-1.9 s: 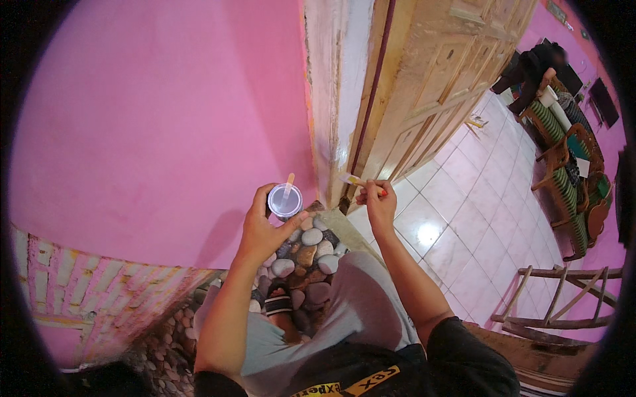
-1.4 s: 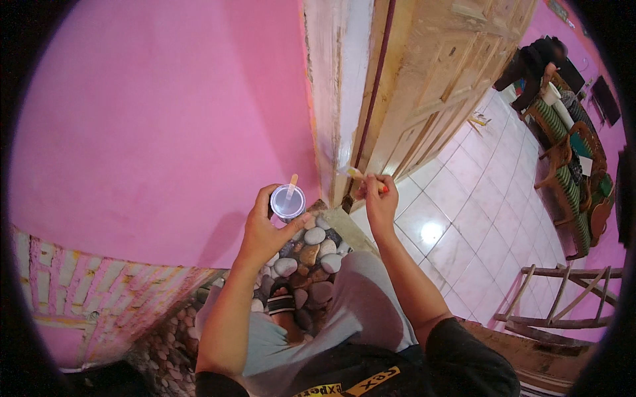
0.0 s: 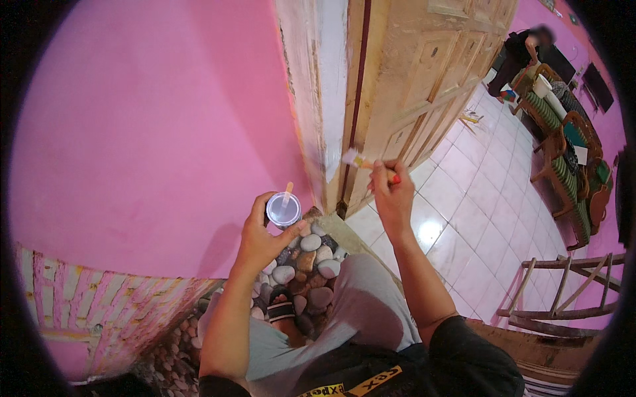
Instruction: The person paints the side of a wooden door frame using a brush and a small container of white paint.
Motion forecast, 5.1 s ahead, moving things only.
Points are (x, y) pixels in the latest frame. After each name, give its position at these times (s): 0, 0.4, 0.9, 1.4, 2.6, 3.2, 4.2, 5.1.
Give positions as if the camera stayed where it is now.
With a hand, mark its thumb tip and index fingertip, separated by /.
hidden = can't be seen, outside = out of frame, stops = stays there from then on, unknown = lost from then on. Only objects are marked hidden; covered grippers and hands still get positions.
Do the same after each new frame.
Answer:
small can of white paint: (284, 210) (282, 212) (279, 213) (280, 211) (309, 232) (293, 229) (237, 263) (228, 273)
paintbrush with wooden handle: (371, 166) (372, 145) (378, 138) (378, 144) (348, 219) (364, 207) (357, 184) (357, 176)
left hand: (305, 224)/(280, 195) (301, 226)/(278, 196) (299, 227)/(276, 196) (300, 225)/(276, 196) (326, 246)/(308, 214) (311, 243)/(291, 215) (263, 274)/(231, 239) (258, 282)/(222, 248)
right hand: (378, 160)/(376, 167) (380, 148)/(379, 152) (387, 143)/(386, 149) (388, 149)/(386, 152) (359, 210)/(358, 213) (383, 207)/(376, 209) (365, 183)/(362, 187) (361, 176)/(361, 181)

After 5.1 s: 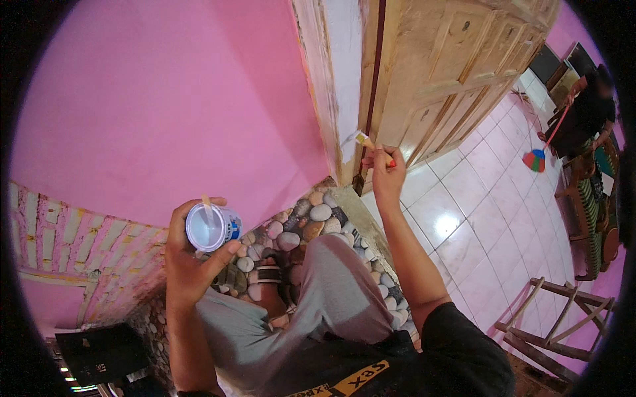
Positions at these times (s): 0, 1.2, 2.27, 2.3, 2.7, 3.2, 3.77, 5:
small can of white paint: (211, 227) (234, 207) (230, 219) (229, 220) (227, 223) (236, 219) (241, 216) (242, 222)
paintbrush with wooden handle: (374, 148) (365, 175) (366, 164) (366, 167) (362, 164) (369, 151) (375, 148) (363, 183)
left hand: (240, 241)/(210, 201) (259, 224)/(233, 186) (255, 237)/(230, 196) (254, 237)/(228, 197) (254, 239)/(228, 199) (260, 237)/(236, 198) (264, 234)/(241, 194) (266, 241)/(244, 201)
right hand: (378, 149)/(377, 154) (367, 168)/(365, 174) (370, 178)/(367, 168) (371, 182)/(368, 172) (366, 175)/(364, 166) (373, 165)/(371, 153) (380, 169)/(379, 153) (367, 190)/(369, 181)

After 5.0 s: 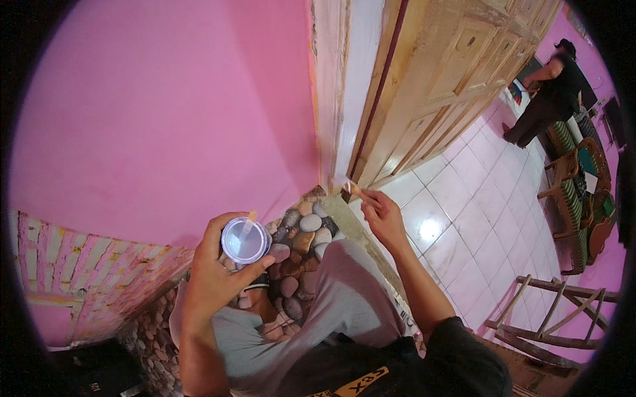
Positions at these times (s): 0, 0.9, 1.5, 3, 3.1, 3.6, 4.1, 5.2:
small can of white paint: (245, 240) (297, 216) (305, 222) (255, 232) (255, 233) (249, 238) (246, 242) (246, 242)
paintbrush with wooden handle: (360, 194) (352, 215) (332, 217) (360, 195) (362, 191) (360, 189) (358, 187) (363, 193)
left hand: (273, 260)/(246, 218) (317, 236)/(301, 192) (320, 245)/(310, 201) (280, 251)/(252, 206) (280, 254)/(251, 207) (277, 260)/(242, 210) (275, 263)/(238, 214) (277, 261)/(236, 214)
right hand: (364, 201)/(365, 192) (377, 208)/(372, 199) (337, 216)/(340, 205) (368, 193)/(367, 195) (367, 190)/(366, 192) (364, 187)/(362, 190) (362, 186)/(361, 188) (372, 194)/(370, 196)

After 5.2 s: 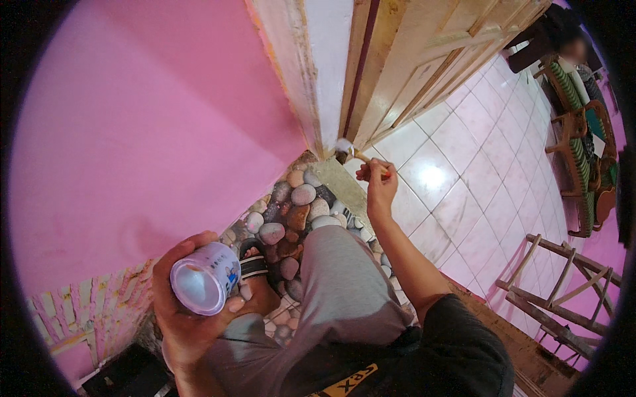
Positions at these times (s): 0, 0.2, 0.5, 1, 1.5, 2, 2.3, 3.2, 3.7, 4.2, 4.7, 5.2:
small can of white paint: (205, 280) (210, 277) (200, 284) (206, 285) (206, 290) (207, 295) (217, 296) (237, 282) (261, 252) (267, 255) (270, 250) (240, 248)
paintbrush with wooden handle: (363, 158) (352, 164) (351, 166) (354, 165) (348, 175) (346, 164) (338, 156) (374, 169) (317, 296) (306, 268) (327, 237) (388, 172)
left hand: (247, 303)/(189, 237) (250, 300)/(192, 237) (244, 307)/(185, 246) (250, 313)/(189, 243) (251, 317)/(188, 251) (251, 320)/(193, 256) (258, 323)/(202, 254) (278, 302)/(231, 239) (281, 272)/(253, 220) (287, 280)/(260, 222) (290, 274)/(262, 217) (273, 270)/(235, 217)
right hand: (374, 159)/(371, 161) (357, 161)/(356, 163) (359, 165)/(357, 167) (363, 164)/(360, 166) (352, 181)/(352, 174) (349, 177)/(347, 168) (343, 168)/(340, 158) (395, 186)/(395, 174) (349, 309)/(348, 282) (316, 275)/(311, 257) (369, 214)/(360, 209) (418, 176)/(408, 173)

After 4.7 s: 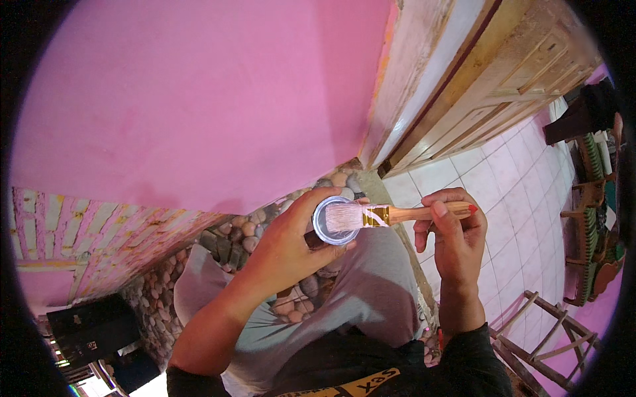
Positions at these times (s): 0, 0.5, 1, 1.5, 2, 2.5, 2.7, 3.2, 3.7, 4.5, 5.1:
small can of white paint: (336, 221) (311, 212) (287, 223) (287, 229) (295, 231) (306, 231) stops
paintbrush with wooden handle: (397, 214) (431, 188) (391, 183) (392, 180) (392, 182) (391, 178) (381, 178) (383, 183) (387, 182) (387, 181) (393, 170)
left hand: (346, 248)/(338, 191) (334, 239)/(315, 185) (319, 250)/(281, 189) (319, 259)/(282, 193) (325, 263)/(288, 195) (335, 263)/(294, 196) (338, 264)/(293, 198) (336, 262)/(293, 197) (333, 272)/(296, 200) (338, 265)/(296, 195) (338, 270)/(297, 198)
right hand: (436, 201)/(426, 199) (455, 197)/(446, 194) (398, 183)/(396, 185) (399, 182)/(397, 183) (398, 181)/(396, 183) (397, 180)/(395, 182) (389, 178)/(387, 180) (388, 183)/(386, 185) (390, 182)/(388, 184) (392, 181)/(390, 182) (398, 171)/(395, 173)

